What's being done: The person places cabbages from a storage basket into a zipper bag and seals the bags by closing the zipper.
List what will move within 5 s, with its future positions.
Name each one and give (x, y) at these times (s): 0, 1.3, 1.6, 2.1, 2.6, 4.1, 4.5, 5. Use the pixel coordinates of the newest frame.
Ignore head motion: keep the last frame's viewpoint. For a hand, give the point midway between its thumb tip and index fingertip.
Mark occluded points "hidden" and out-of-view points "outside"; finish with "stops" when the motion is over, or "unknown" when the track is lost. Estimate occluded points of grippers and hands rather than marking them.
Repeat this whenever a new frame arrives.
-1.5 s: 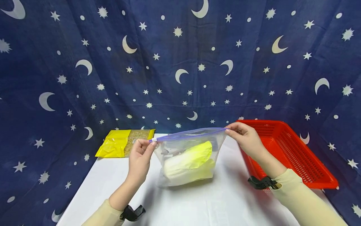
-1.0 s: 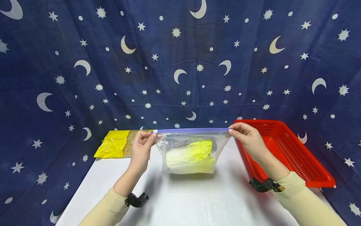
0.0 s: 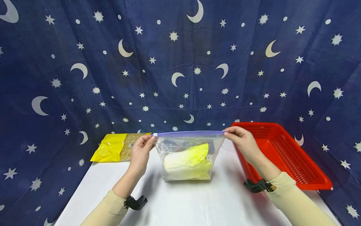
right hand: (226, 133) (187, 124) (172, 130) (159, 138) (158, 140) (164, 139) stops

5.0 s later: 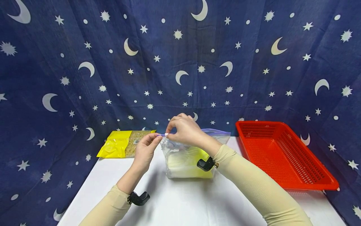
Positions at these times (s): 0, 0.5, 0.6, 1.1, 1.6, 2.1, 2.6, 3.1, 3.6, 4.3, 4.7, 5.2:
right hand: (168, 137) (170, 137) (170, 136) (172, 136) (174, 136) (175, 136) stops

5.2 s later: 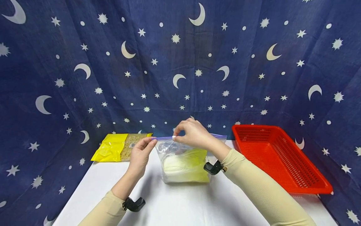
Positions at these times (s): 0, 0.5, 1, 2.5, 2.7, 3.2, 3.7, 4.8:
right hand: (175, 140) (176, 140) (176, 140) (185, 139) (185, 139) (186, 139) (188, 139) (192, 140)

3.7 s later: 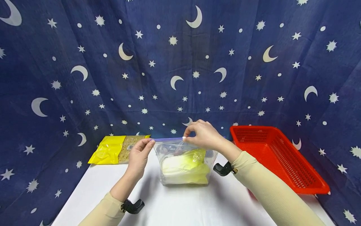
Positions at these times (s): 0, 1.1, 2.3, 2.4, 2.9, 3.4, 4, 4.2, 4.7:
right hand: (186, 141) (190, 141) (196, 141) (197, 141) (199, 141) (202, 140) (205, 140) (206, 140) (209, 140)

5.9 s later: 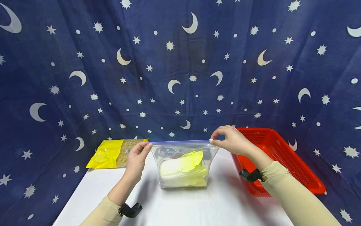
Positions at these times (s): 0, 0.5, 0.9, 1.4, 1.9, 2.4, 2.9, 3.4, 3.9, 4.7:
clear zipper bag with cabbage inside: (184, 164) (183, 164) (184, 164) (184, 164) (183, 164) (183, 163) (183, 162) (185, 153) (185, 163) hidden
left hand: (152, 145) (151, 145) (151, 145) (152, 146) (151, 146) (151, 145) (151, 143) (153, 136) (151, 157) unknown
right hand: (213, 143) (215, 143) (216, 143) (218, 143) (218, 143) (218, 143) (218, 141) (218, 131) (222, 156) unknown

